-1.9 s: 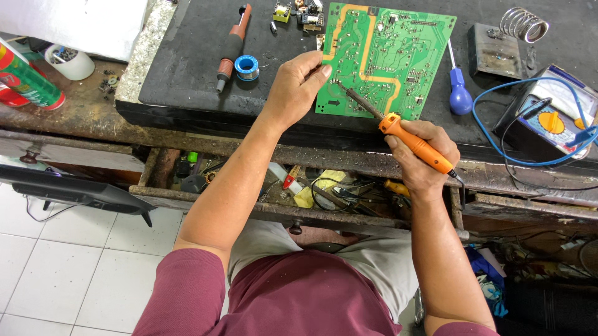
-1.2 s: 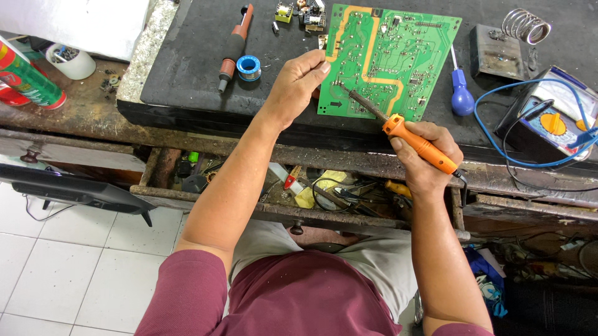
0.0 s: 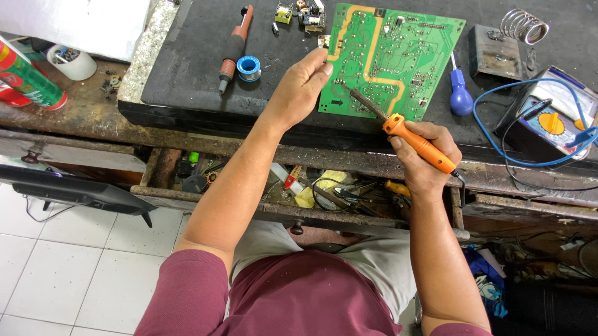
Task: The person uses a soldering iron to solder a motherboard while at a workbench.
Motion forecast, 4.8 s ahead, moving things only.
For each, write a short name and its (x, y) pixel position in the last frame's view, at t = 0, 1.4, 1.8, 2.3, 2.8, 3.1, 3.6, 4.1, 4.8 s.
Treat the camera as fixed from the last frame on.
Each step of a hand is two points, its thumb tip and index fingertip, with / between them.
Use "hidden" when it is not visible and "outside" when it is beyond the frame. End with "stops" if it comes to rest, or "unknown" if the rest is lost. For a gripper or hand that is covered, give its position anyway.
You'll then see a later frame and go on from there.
orange-handled soldering iron: (403, 133) (406, 132) (409, 135) (411, 133) (407, 134) (394, 142) (389, 143) (396, 141) (401, 141)
left hand: (329, 70)/(326, 56) (332, 72)/(343, 49) (334, 73)/(350, 58) (333, 76)/(327, 47) (334, 74)/(339, 62) (334, 74)/(326, 82) (334, 74)/(329, 80) (335, 74)/(330, 79) (334, 77)/(338, 62)
right hand: (395, 139)/(412, 128) (398, 139)/(416, 128) (403, 142)/(419, 131) (404, 140)/(421, 129) (403, 141)/(418, 131) (390, 152)/(404, 141) (384, 153)/(399, 145) (392, 151)/(407, 141) (398, 151)/(415, 141)

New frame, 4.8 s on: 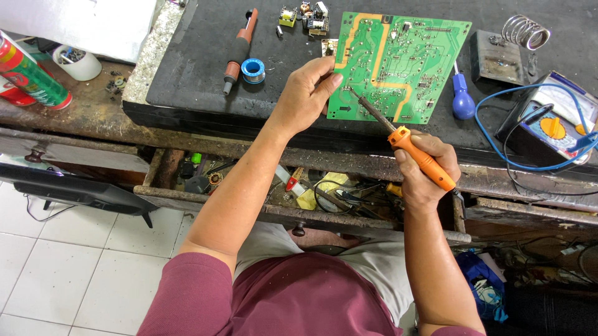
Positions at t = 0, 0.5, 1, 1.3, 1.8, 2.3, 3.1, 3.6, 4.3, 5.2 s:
orange-handled soldering iron: (405, 143) (398, 141) (392, 144) (389, 145) (393, 143) (395, 143) (381, 149) (386, 145) stops
left hand: (339, 78)/(343, 63) (339, 78)/(342, 58) (338, 75)/(327, 88) (338, 77)/(337, 83) (338, 75)/(335, 86) (338, 75)/(328, 89) (338, 74)/(325, 88) (336, 74)/(329, 83) (336, 75)/(329, 85) (335, 74)/(329, 78)
right hand: (402, 153)/(418, 143) (393, 150)/(409, 140) (386, 153)/(402, 142) (384, 153)/(398, 146) (387, 153)/(403, 142) (388, 153)/(404, 141) (373, 158)/(387, 151) (378, 155)/(394, 145) stops

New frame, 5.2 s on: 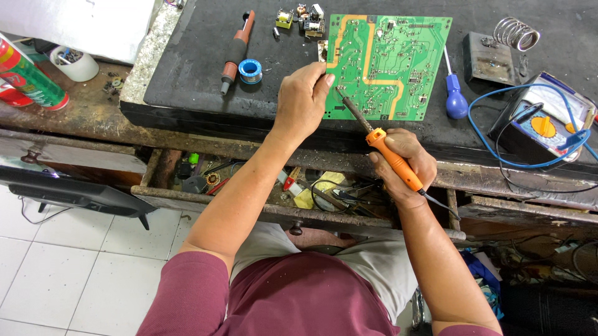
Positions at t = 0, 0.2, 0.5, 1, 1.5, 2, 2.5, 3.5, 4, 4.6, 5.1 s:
orange-handled soldering iron: (380, 143) (381, 143) (380, 142) (380, 142) (381, 141) (391, 144) (398, 143) (398, 144) (396, 144) (385, 151) (395, 146)
left hand: (330, 75)/(324, 79) (332, 76)/(328, 75) (329, 76)/(325, 77) (329, 76)/(326, 80) (325, 76)/(329, 82) (328, 80)/(330, 84) (335, 81)/(322, 88) (339, 86)/(327, 87) (337, 87)/(321, 89) (336, 88)/(322, 90) (322, 99)/(328, 93)
right hand: (374, 154)/(389, 144) (374, 155)/(389, 143) (373, 154)/(388, 143) (370, 152)/(388, 141) (372, 152)/(390, 141) (382, 152)/(400, 141) (395, 154)/(409, 143) (393, 154)/(408, 144) (391, 156)/(406, 145) (377, 159)/(389, 158) (387, 153)/(401, 144)

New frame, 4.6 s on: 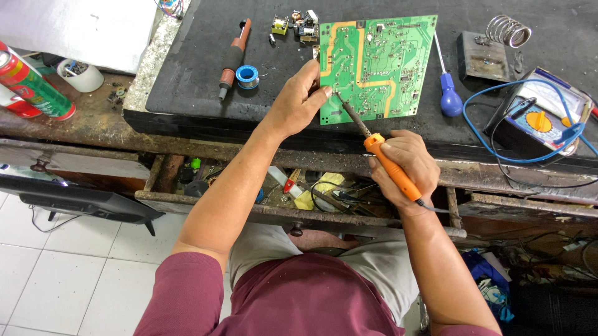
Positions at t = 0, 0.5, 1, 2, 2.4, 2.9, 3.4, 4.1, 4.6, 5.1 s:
green circuit board: (376, 69) (374, 69) (353, 81) (331, 97) stops
orange-handled soldering iron: (378, 149) (389, 144) (414, 154) (429, 144) (419, 142) (420, 142) (417, 143) (403, 156) (408, 153) (409, 153)
left hand: (331, 90)/(317, 92) (317, 101)/(323, 95) (327, 135)/(329, 119) (331, 141)/(343, 152) (334, 139)/(347, 148) (333, 140)/(348, 148) (332, 139)/(347, 148) (332, 149)/(347, 147) (334, 145)/(345, 146) (335, 145)/(346, 147)
right hand: (371, 158)/(383, 156) (382, 152)/(395, 142) (405, 164)/(420, 149) (424, 146)/(433, 135) (410, 150)/(417, 134) (409, 150)/(419, 136) (407, 150)/(415, 138) (390, 162)/(393, 156) (397, 162)/(402, 151) (397, 162)/(404, 150)

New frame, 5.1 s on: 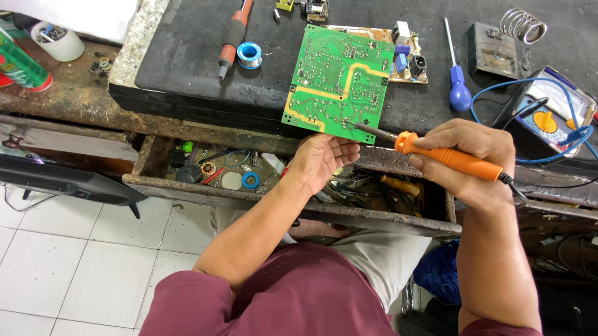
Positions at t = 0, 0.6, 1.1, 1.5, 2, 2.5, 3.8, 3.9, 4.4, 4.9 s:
orange-handled soldering iron: (423, 149) (436, 139) (433, 141) (429, 143) (424, 134) (419, 130) (414, 154) (414, 155) (417, 153) (421, 153)
left hand: (339, 135)/(350, 138) (333, 127)/(333, 139) (334, 128)/(334, 143) (333, 129)/(333, 146) (333, 127)/(330, 140) (329, 136)/(334, 138) (338, 132)/(350, 132) (339, 132)/(351, 131) (338, 131)/(346, 131) (338, 135)/(345, 133)
right hand: (410, 158)/(418, 146) (438, 134)/(437, 133) (435, 134)/(434, 134) (429, 134)/(430, 139) (410, 122)/(418, 126) (399, 123)/(405, 122) (403, 165)/(403, 151) (402, 165)/(401, 152) (409, 166)/(406, 151) (410, 167)/(411, 150)

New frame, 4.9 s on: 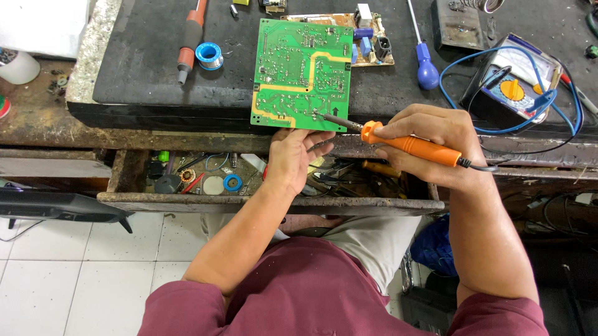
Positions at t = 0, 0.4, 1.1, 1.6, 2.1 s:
orange-handled soldering iron: (387, 137) (390, 133) (399, 133) (426, 128) (483, 136)
left hand: (311, 126)/(318, 124) (316, 130)/(313, 131) (323, 129)/(326, 121) (331, 162)/(323, 166) (225, 22)/(233, 29)
right hand: (378, 153)/(377, 135) (379, 151)/(383, 132) (390, 150)/(392, 132) (419, 141)/(428, 122) (477, 144)/(493, 126)

